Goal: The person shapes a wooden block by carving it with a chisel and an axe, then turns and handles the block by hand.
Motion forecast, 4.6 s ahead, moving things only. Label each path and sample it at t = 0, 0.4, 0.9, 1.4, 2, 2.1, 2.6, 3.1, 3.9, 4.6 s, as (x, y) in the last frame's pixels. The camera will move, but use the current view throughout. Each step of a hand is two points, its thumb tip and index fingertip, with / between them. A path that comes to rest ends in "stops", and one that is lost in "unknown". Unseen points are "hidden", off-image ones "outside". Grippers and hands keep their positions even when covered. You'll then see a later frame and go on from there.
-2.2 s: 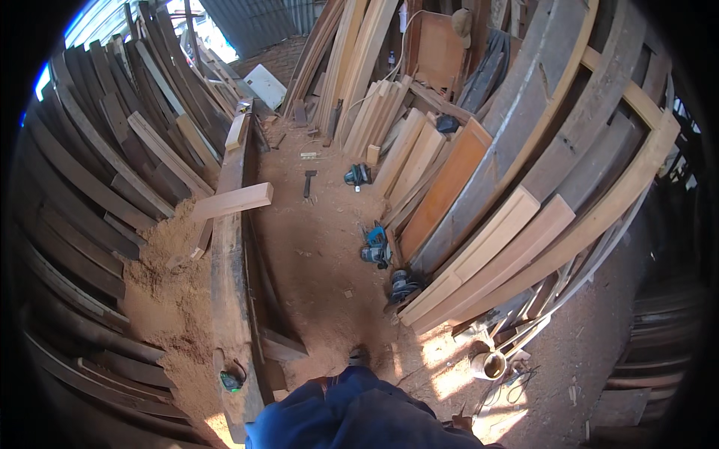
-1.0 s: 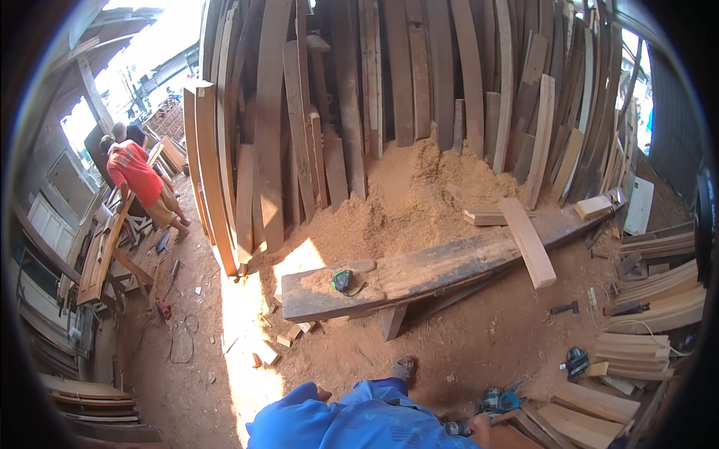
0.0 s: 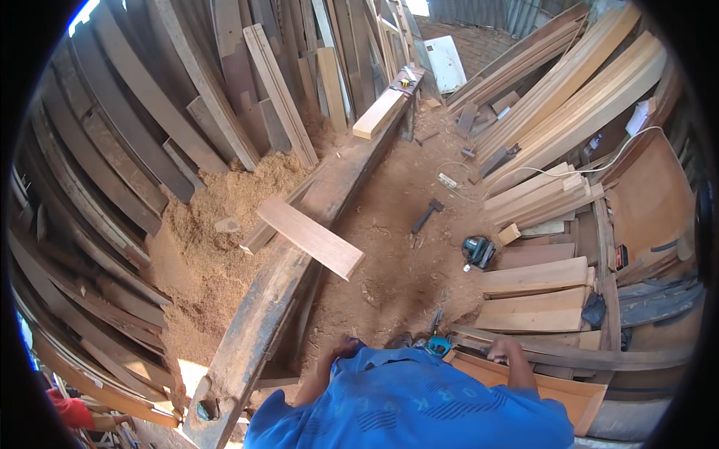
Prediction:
chisel with dark handle: hidden (468, 331) (452, 267) (429, 198) (388, 156) (377, 143) (365, 129) (356, 119) (357, 116) (365, 125)
axe with dark handle: (427, 216) (427, 216) (427, 216) (427, 216) (427, 216) (427, 216) (427, 216) (427, 216) (436, 211) (417, 279)
left hand: (358, 342)/(355, 341) (397, 274)/(397, 270) (407, 214)/(405, 211) (428, 208)/(429, 183) (385, 158)/(380, 150) (378, 144)/(374, 135) (371, 132)/(374, 127) (351, 119)/(362, 114) (352, 117)/(365, 111) (368, 130)/(369, 122)
right hand: (494, 358)/(495, 359) (457, 323)/(458, 322) (508, 309)/(510, 312) (432, 206)/(434, 210) (445, 173)/(446, 177) (451, 183)/(453, 187) (436, 205)/(438, 208) (421, 218)/(421, 219) (430, 212)/(431, 216) (415, 275)/(416, 281)

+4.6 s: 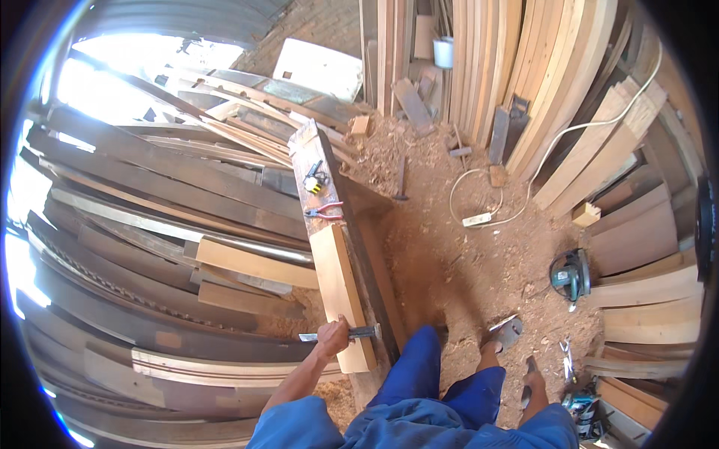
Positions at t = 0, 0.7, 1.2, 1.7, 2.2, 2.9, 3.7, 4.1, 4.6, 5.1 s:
chisel with dark handle: (342, 335) (362, 320) (309, 335) (317, 355) (321, 352) (323, 352) (323, 356) (336, 354) (319, 358) (303, 356)
axe with dark handle: (529, 382) (467, 365) (409, 408) (395, 406) (395, 406) (379, 429) (315, 354) (347, 352) (310, 396) (323, 414)
left hand: (351, 337)/(340, 320) (371, 323)/(364, 307) (315, 332)/(316, 323) (325, 346)/(321, 343) (327, 342)/(325, 341) (330, 344)/(326, 343) (333, 351)/(328, 351) (346, 349)/(342, 345) (329, 351)/(324, 351) (308, 346)/(305, 347)
right hand: (525, 378)/(529, 376) (459, 383)/(465, 381) (384, 411)/(390, 403) (369, 412)/(374, 405) (367, 412)/(372, 404) (343, 425)/(349, 422) (307, 380)/(306, 367) (342, 366)/(343, 359) (277, 406)/(284, 399) (294, 418)/(291, 411)

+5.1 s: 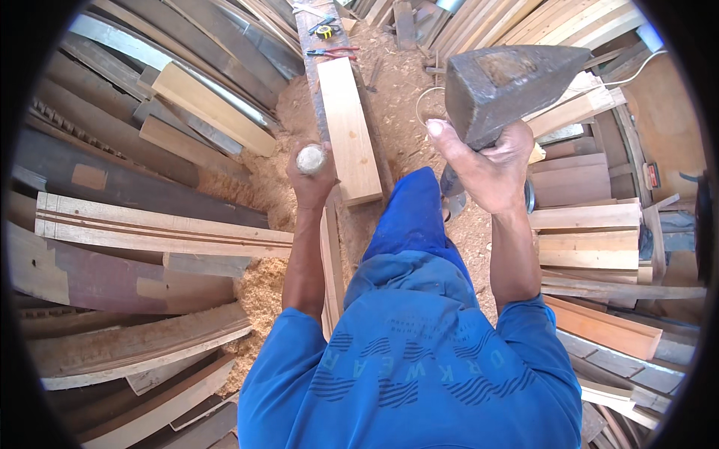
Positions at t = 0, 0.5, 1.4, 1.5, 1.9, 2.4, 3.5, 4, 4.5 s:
chisel with dark handle: (312, 163) (332, 166) (337, 168) (344, 178) (334, 163) (349, 178) (341, 161) (344, 174) (342, 165)
axe with dark handle: (485, 112) (489, 117) (372, 89) (379, 149) (424, 108) (457, 125) (452, 102) (409, 134) (374, 123)
left hand: (327, 145)/(321, 148) (348, 153)/(341, 154) (354, 160)/(347, 159) (358, 169)/(352, 164) (352, 149)/(345, 150) (367, 167)/(358, 165) (361, 149)/(352, 149) (363, 166)/(354, 164) (362, 158)/(354, 153)
right hand: (438, 128)/(439, 111) (429, 135)/(440, 125) (367, 122)/(377, 105) (381, 162)/(380, 143) (404, 138)/(408, 116) (414, 138)/(418, 125) (421, 122)/(424, 102) (383, 147)/(383, 129) (372, 145)/(379, 127)

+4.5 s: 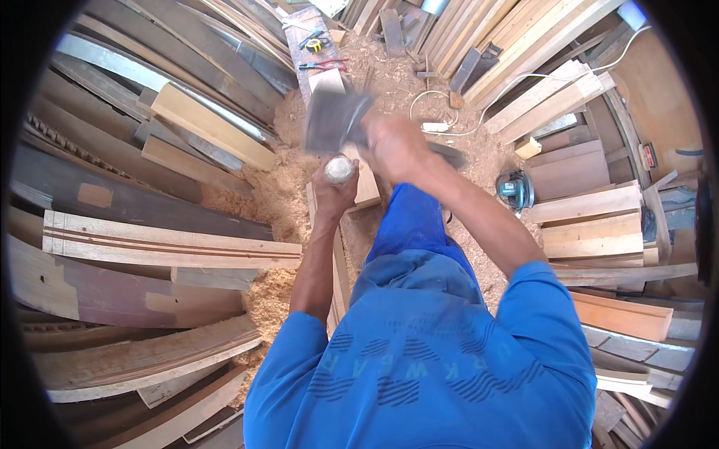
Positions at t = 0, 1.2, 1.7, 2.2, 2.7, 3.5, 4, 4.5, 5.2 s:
chisel with dark handle: (338, 173) (345, 186) (341, 183) (439, 209) (336, 168) (455, 217) (448, 216) (444, 208) (444, 199)
axe with dark handle: (365, 129) (421, 132) (402, 124) (448, 169) (436, 184) (473, 182) (464, 183) (462, 178) (461, 170)
pale wooden block: (353, 155) (353, 155) (353, 155) (353, 155) (353, 155) (353, 155) (326, 145) (339, 135) (348, 128)
left hand: (358, 164)/(350, 161) (365, 176)/(353, 166) (363, 172)/(355, 172) (460, 212)/(460, 198) (350, 149)/(342, 151) (365, 161)/(320, 141) (332, 179)/(294, 161) (340, 178)/(319, 168) (355, 177)/(330, 165)
right hand: (365, 151)/(371, 133) (396, 153)/(395, 131) (389, 154)/(390, 138) (434, 174)/(430, 176) (415, 191)/(421, 199) (456, 193)/(459, 189) (446, 198)/(451, 191) (443, 194)/(448, 190) (442, 184)/(449, 186)

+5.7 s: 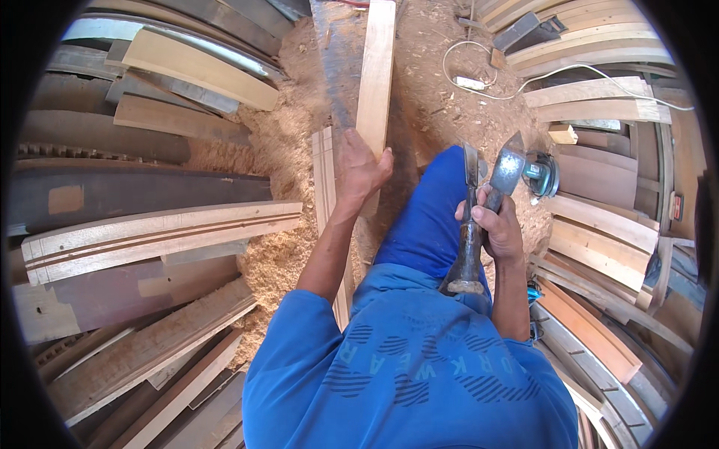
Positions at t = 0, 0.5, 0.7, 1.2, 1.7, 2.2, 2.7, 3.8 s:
chisel with dark handle: (469, 227) (460, 223) (460, 224) (465, 231) (468, 232) (466, 230) (470, 236) (497, 230)
axe with dark handle: (499, 191) (488, 186) (487, 187) (493, 195) (497, 197) (494, 193) (499, 201) (526, 211)
pale wooden block: (374, 95) (370, 96) (370, 97) (372, 103) (343, 111) (344, 111) (345, 100) (360, 79)
left hand: (384, 151)/(350, 131) (387, 150)/(357, 135) (387, 150)/(357, 134) (384, 150)/(353, 131) (334, 148)/(327, 133) (339, 149)/(326, 130) (361, 138)/(329, 100) (370, 64)/(329, 49)
right hand: (474, 209)/(480, 204) (463, 205)/(469, 197) (463, 205)/(469, 198) (468, 212)/(475, 206) (474, 213)/(476, 208) (471, 210)/(473, 203) (474, 219)/(480, 214) (504, 218)/(507, 215)

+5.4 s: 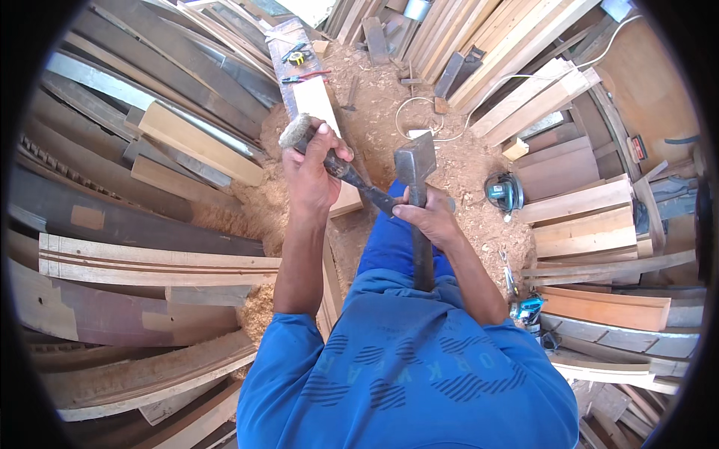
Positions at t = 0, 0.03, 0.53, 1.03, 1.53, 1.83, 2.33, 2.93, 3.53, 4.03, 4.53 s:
chisel with dark handle: (340, 168) (341, 168) (302, 163) (318, 174) (324, 169) (315, 174) (323, 185) (319, 179) (316, 174) (315, 178) (321, 181)
axe with dark handle: (418, 193) (417, 193) (418, 193) (433, 177) (452, 153) (469, 136) (354, 159) (360, 161) (392, 95) (398, 90) (357, 124)
left hand: (323, 128)/(321, 122) (323, 126)/(321, 120) (288, 127)/(283, 125) (331, 154)/(322, 157) (338, 155)/(329, 157) (326, 155)/(315, 155) (339, 162)/(330, 161) (346, 170)/(338, 163) (330, 158)/(321, 160) (329, 165)/(320, 168) (336, 170)/(328, 171)
right hand: (397, 208)/(403, 204) (397, 209)/(403, 204) (398, 211)/(407, 209) (400, 205)/(409, 190) (408, 186)/(418, 171) (421, 159)/(431, 138) (366, 174)/(363, 157) (361, 169)/(367, 158) (360, 122)/(361, 96) (357, 120)/(358, 101) (339, 155)/(339, 140)

